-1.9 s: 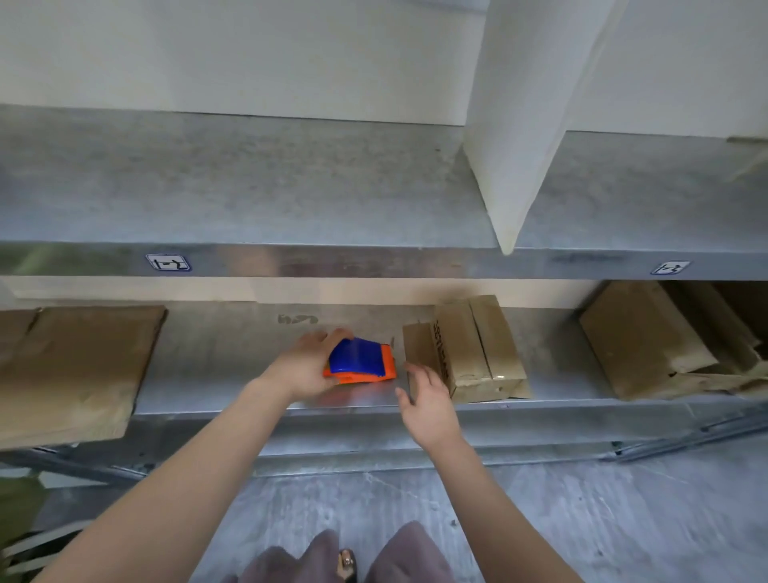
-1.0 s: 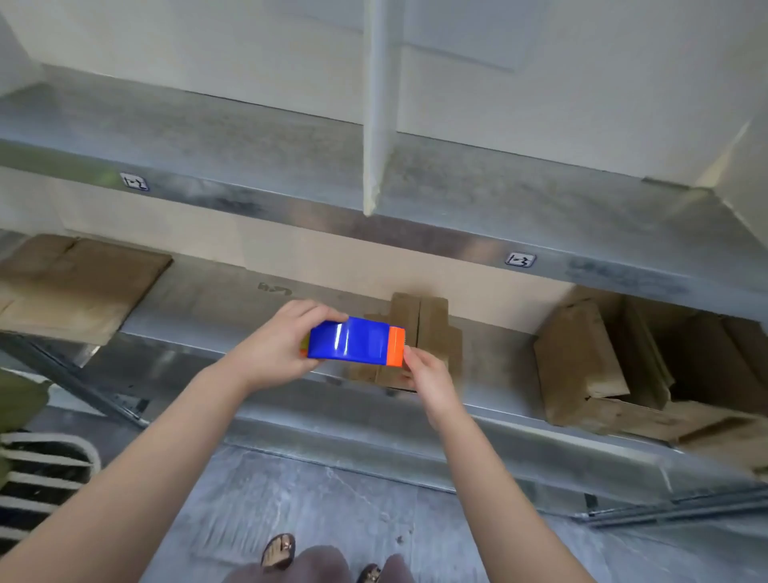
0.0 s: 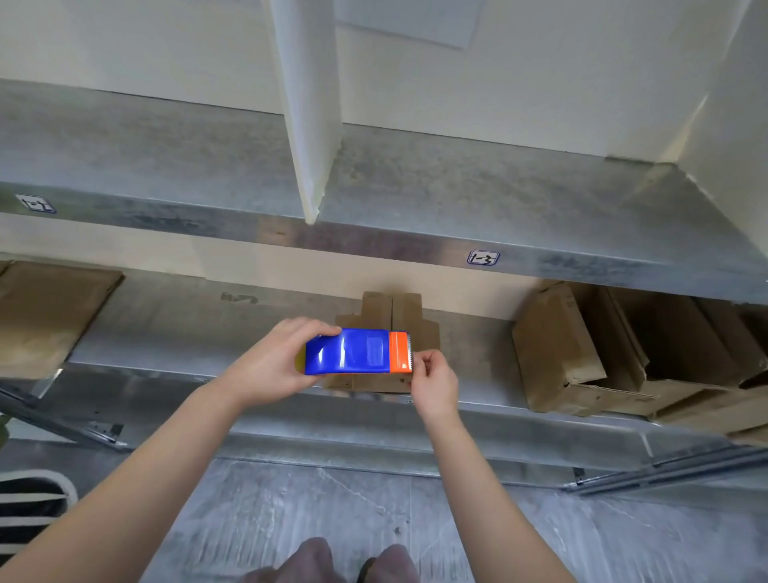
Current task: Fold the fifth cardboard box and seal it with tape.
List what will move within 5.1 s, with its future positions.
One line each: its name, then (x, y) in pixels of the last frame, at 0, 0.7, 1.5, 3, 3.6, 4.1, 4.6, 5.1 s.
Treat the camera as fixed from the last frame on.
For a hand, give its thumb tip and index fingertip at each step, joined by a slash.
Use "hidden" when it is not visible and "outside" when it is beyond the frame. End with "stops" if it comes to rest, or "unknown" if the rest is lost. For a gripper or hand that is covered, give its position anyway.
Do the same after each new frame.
blue and orange tape dispenser: (353, 352) (300, 342) (297, 355) (279, 355) (303, 357) stops
left hand: (322, 376)/(337, 333) (274, 365)/(291, 323) (277, 375)/(294, 331) (252, 374)/(272, 332) (283, 360)/(307, 322) (268, 359)/(301, 321) (294, 366)/(309, 328) (294, 360)/(307, 326)
right hand: (416, 357)/(411, 362) (470, 369)/(468, 375) (424, 381)/(423, 385) (402, 357)/(404, 336) stops

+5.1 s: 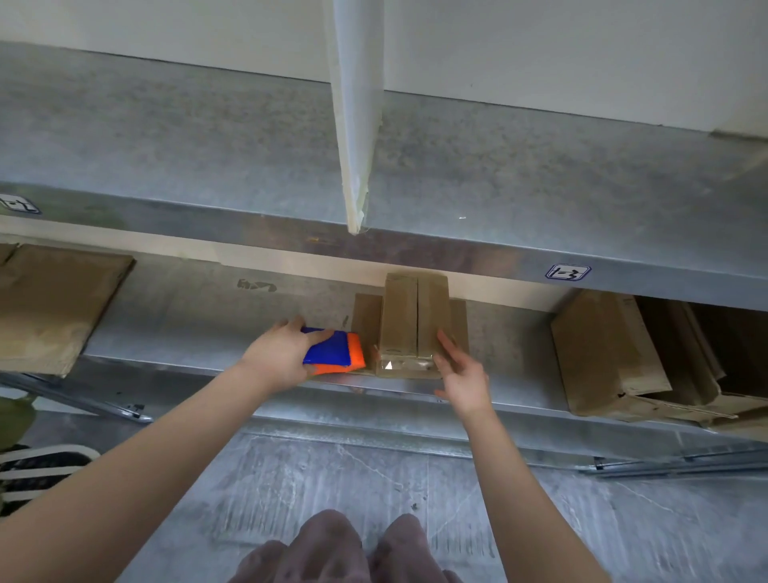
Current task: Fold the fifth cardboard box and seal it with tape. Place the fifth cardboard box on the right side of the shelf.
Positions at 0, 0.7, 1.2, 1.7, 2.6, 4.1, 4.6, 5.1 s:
blue and orange tape dispenser: (324, 351) (275, 334) stops
small cardboard box with black label: (414, 325) (412, 326) (417, 323) (419, 325) (418, 327) (420, 328) (428, 332) (442, 332)
left hand: (319, 360)/(332, 322) (358, 363)/(365, 321) (389, 366)/(391, 340) (398, 368)/(387, 324) (386, 358)/(384, 323) (410, 360)/(381, 321) (408, 337)/(390, 305) (419, 367)/(396, 325)
right hand: (435, 354)/(438, 329) (437, 353)/(438, 329) (442, 366)/(439, 351) (436, 371)/(446, 338) (463, 380)/(443, 341) (429, 372)/(451, 336) (455, 335)/(456, 329) (447, 375)/(482, 337)

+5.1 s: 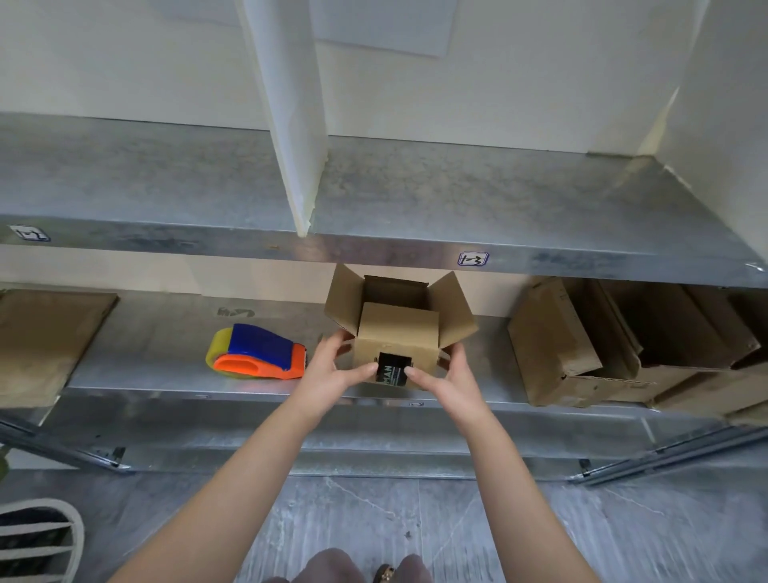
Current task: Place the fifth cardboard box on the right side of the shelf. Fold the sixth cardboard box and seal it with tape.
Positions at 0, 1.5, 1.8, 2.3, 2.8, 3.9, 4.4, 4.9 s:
small cardboard box with black label: (397, 329) (395, 347) (413, 349) (480, 351) (489, 357) (507, 346) stops
left hand: (380, 362)/(359, 328) (385, 376)/(357, 335) (405, 376)/(366, 343) (490, 387)/(461, 337) (513, 401)/(480, 346) (357, 427)/(360, 370) outside outside
right hand: (405, 368)/(436, 334) (432, 405)/(456, 364) (455, 401)/(484, 355) (512, 395)/(543, 351) (522, 404)/(551, 367) (402, 440)/(419, 385) (25, 471)/(51, 405) outside

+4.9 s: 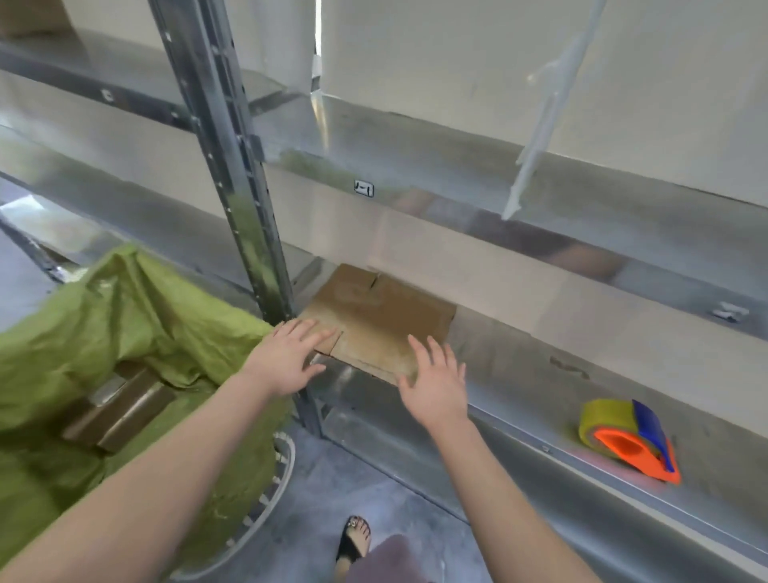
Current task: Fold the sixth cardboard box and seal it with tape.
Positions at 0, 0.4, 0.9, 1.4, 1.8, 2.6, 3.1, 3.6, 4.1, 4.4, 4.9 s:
larger plain cardboard box: (378, 322) (383, 339) (390, 348) (434, 356) (487, 368) (546, 394) (689, 459) outside (767, 482) outside outside
left hand: (328, 360)/(333, 320) (333, 327)/(337, 300) (338, 326)/(330, 300) (388, 332)/(382, 298) (460, 354)/(440, 307) (523, 394)/(514, 321) (725, 497)/(686, 387) outside outside outside outside
right hand: (401, 369)/(414, 333) (404, 351)/(430, 329) (415, 360)/(447, 334) (450, 389)/(494, 359) (511, 410)/(578, 378) (582, 455)/(669, 410) outside outside outside outside outside

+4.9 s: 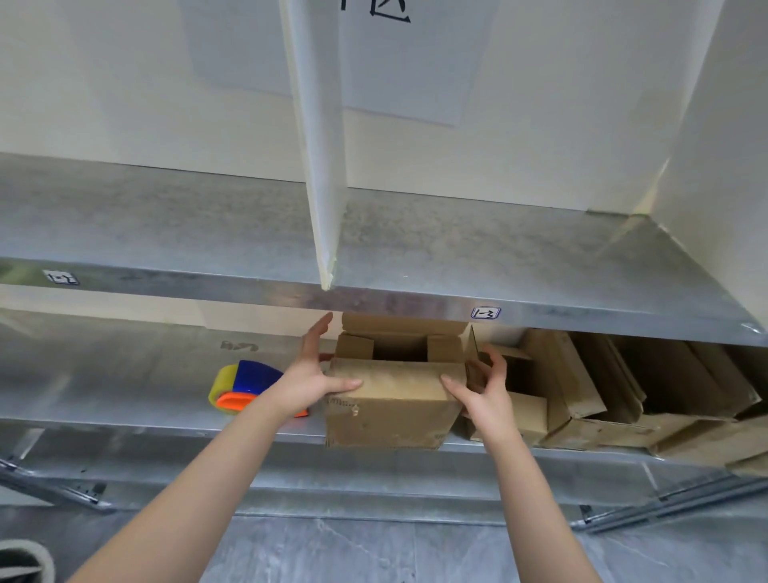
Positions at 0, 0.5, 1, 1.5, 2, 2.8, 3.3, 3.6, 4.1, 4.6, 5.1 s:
blue and orange tape dispenser: (248, 387) (248, 387) (248, 387) (248, 387) (248, 387) (270, 391) (262, 397) (262, 400) (214, 369) (196, 348) (162, 332)
larger plain cardboard box: (396, 385) (373, 393) (375, 402) (377, 399) (369, 396) (367, 397) (368, 398) (368, 397) (364, 397) (335, 393) (285, 393)
left hand: (362, 379)/(336, 318) (336, 393)/(332, 350) (349, 414)/(337, 364) (343, 398)/(339, 362) (303, 406)/(295, 362) (259, 403)/(271, 362) (256, 406)/(265, 371) (258, 412)/(265, 372) (209, 388)/(215, 347) (181, 374)/(186, 319) (148, 354)/(156, 295)
right hand: (438, 373)/(479, 343) (413, 390)/(423, 352) (418, 389)/(423, 363) (412, 392)/(422, 362) (406, 393)/(416, 360) (402, 387)/(409, 361) (404, 388)/(410, 362) (403, 388)/(411, 362) (399, 387)/(409, 361) (363, 389)/(375, 361) (294, 381)/(317, 347)

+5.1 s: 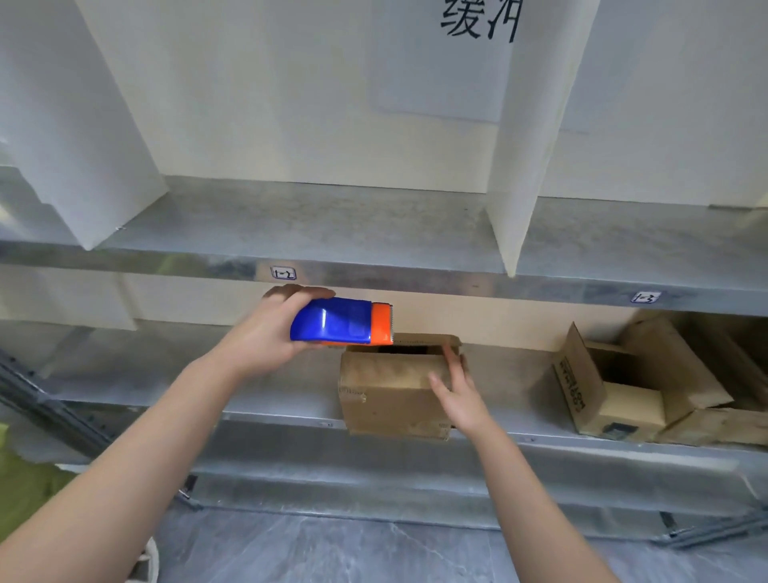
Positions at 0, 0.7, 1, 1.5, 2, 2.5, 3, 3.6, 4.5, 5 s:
blue and orange tape dispenser: (336, 322) (340, 330) (343, 324) (358, 328) (346, 332) (367, 333) (372, 334) (374, 336) (325, 339) (270, 339)
left hand: (327, 341)/(330, 290) (320, 346)/(338, 300) (321, 344)/(340, 298) (338, 348)/(352, 303) (336, 351)/(345, 299) (357, 343)/(372, 302) (359, 341)/(376, 301) (362, 347)/(380, 305) (306, 354)/(324, 311) (255, 356)/(276, 315)
right hand: (430, 370)/(443, 340) (428, 335)/(419, 327) (420, 328)/(405, 331) (423, 344)/(418, 341) (488, 349)/(487, 353) (487, 352)/(487, 356) (464, 374)/(462, 376) (443, 402)/(452, 348) (429, 382)/(447, 348) (428, 382)/(445, 349)

